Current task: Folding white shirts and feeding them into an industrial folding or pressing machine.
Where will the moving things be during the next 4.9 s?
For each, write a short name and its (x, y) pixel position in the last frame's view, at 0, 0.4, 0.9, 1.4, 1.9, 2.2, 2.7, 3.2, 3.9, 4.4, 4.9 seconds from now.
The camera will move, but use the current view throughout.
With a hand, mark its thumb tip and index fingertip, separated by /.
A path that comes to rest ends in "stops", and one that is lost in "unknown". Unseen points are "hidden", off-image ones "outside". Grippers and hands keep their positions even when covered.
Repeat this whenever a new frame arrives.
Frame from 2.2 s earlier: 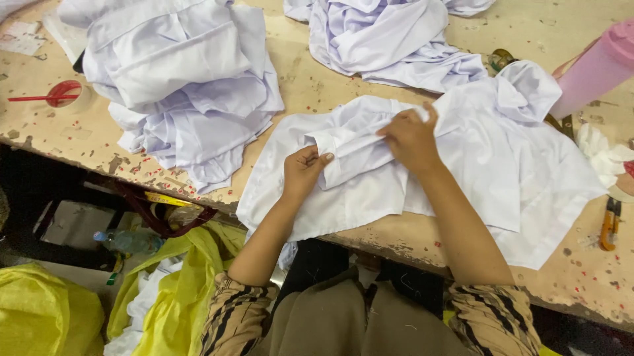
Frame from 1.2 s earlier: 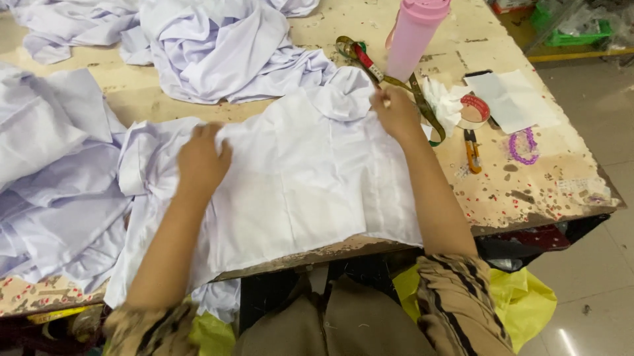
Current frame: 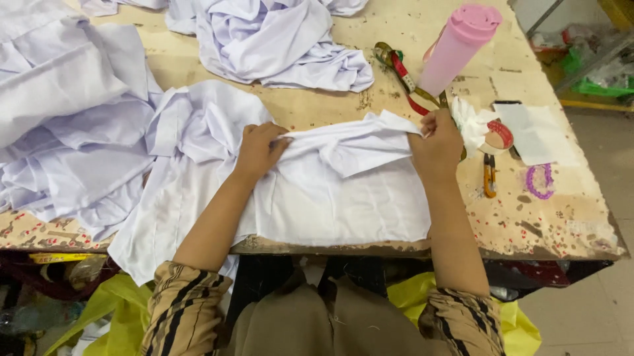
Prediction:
white shirt: (282, 178) (285, 176) (280, 174) (287, 179) (277, 170) (277, 167) (288, 172) (287, 172) (303, 175) (302, 123) (316, 147)
left hand: (287, 143)/(287, 135) (292, 147)/(288, 139) (289, 134)/(283, 126) (323, 142)/(322, 126) (308, 126)/(303, 121) (308, 126)/(303, 121) (333, 135)/(337, 131) (325, 140)/(328, 121) (219, 115)/(211, 74) (183, 140)/(193, 132) (201, 168)/(214, 152)
right hand: (408, 131)/(424, 125) (391, 146)/(397, 136) (403, 163)/(407, 157) (371, 164)/(380, 151) (382, 141)/(384, 136) (341, 146)/(348, 146) (348, 159)/(345, 158) (351, 147)/(353, 154) (430, 148)/(458, 122) (418, 173)/(417, 152) (425, 198)/(409, 181)

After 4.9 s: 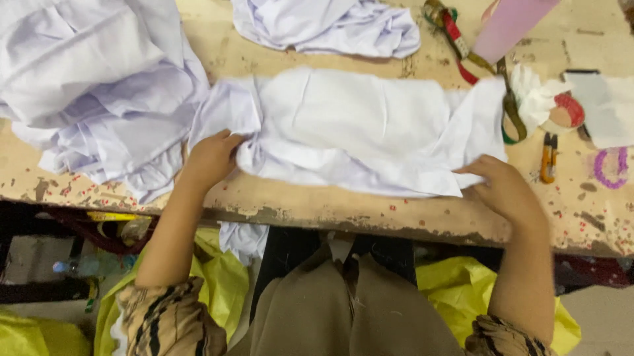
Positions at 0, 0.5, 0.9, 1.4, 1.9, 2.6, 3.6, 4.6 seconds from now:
white shirt: (352, 133) (359, 118) (354, 116) (379, 131) (399, 119) (380, 115) (368, 120) (378, 130)
left hand: (234, 153)/(247, 136) (203, 71)/(179, 52) (259, 141)/(260, 123) (294, 207)/(297, 206) (278, 128)/(276, 116) (285, 151)/(282, 135) (301, 118)/(297, 99) (319, 129)/(307, 110)
right hand: (472, 192)/(454, 173) (495, 67)/(508, 39) (388, 124)/(381, 109) (307, 166)/(296, 152) (456, 89)/(463, 68) (454, 105)/(454, 95) (387, 107)/(402, 75) (350, 128)/(346, 123)

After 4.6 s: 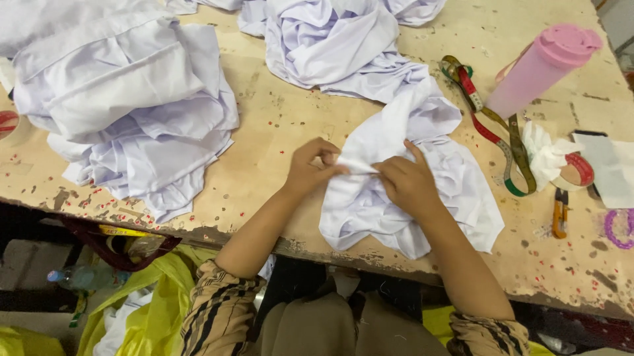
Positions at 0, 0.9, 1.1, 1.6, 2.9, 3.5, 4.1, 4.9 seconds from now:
white shirt: (406, 178) (406, 192) (405, 188) (409, 188) (402, 189) (392, 192) (390, 188) (390, 199)
left hand: (350, 170)/(340, 150) (348, 153)/(353, 154) (344, 148)/(348, 146) (356, 175)/(355, 169) (334, 149)/(332, 150) (326, 143)/(326, 143) (323, 140)/(322, 141) (371, 176)/(369, 170)
right hand: (379, 172)/(376, 167) (374, 167)/(382, 161) (370, 165)/(375, 162) (384, 172)/(398, 167) (406, 168)/(405, 155) (410, 162)/(408, 157) (415, 167)/(420, 160) (383, 177)/(383, 174)

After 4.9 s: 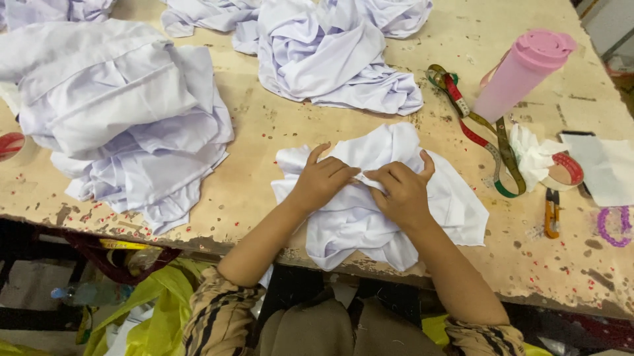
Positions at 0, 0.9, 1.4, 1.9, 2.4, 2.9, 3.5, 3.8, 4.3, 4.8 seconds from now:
white shirt: (376, 198) (355, 199) (361, 194) (345, 192) (354, 196) (350, 195) (351, 194) (355, 194) (355, 198) (359, 201)
left hand: (357, 177)/(355, 171) (308, 145)/(308, 142) (312, 148)/(313, 144) (310, 148)/(309, 145) (313, 151)/(312, 147) (314, 154)/(314, 151) (302, 146)/(299, 142) (297, 150)/(295, 145) (313, 137)/(312, 135) (313, 137)/(313, 128)
right hand: (369, 178)/(368, 174) (420, 194)/(418, 173) (442, 144)/(450, 130) (436, 185)/(439, 181) (419, 186)/(421, 167) (419, 161)/(420, 153) (427, 163)/(437, 145) (455, 182)/(461, 171) (346, 227)/(345, 193) (397, 154)/(405, 146)

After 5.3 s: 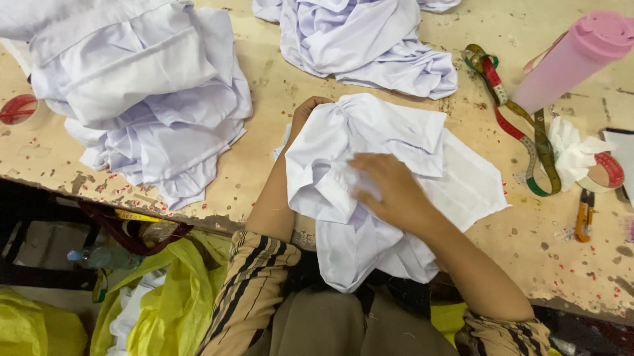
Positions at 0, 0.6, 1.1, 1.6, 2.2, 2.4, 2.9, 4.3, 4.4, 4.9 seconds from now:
white shirt: (381, 183) (374, 186) (380, 185) (380, 178) (411, 180) (416, 177) (420, 176) (381, 167) (381, 169) (367, 180)
left hand: (333, 115)/(331, 106) (334, 118)/(334, 109) (333, 118)/(332, 108) (339, 115)/(339, 105) (332, 99)/(330, 81) (336, 126)/(335, 115) (350, 157)/(349, 145) (270, 101)/(247, 85) (336, 127)/(334, 100) (347, 165)/(339, 129)
right hand: (354, 194)/(349, 168) (445, 127)/(441, 120) (335, 192)/(314, 155) (453, 129)/(450, 119) (369, 161)/(375, 136) (381, 151)/(391, 128) (365, 136)/(363, 132) (492, 112)/(494, 104) (449, 129)/(448, 116) (477, 140)/(478, 170)

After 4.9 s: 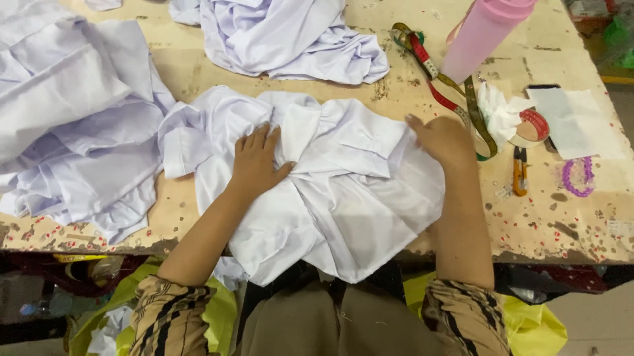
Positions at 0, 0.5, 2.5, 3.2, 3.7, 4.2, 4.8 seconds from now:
white shirt: (312, 178) (312, 179) (321, 139) (337, 49) (327, 170) (320, 135) (324, 159)
left hand: (292, 165)/(277, 130) (321, 140)/(310, 119) (235, 175)/(231, 161) (150, 41)/(143, 45) (179, 164)/(178, 179) (235, 132)/(208, 106) (253, 170)/(228, 148)
right hand: (407, 121)/(415, 150) (386, 137)/(390, 156) (388, 198)/(386, 181) (488, 54)/(485, 41) (465, 166)/(471, 175) (401, 138)/(415, 114) (370, 127)/(399, 89)

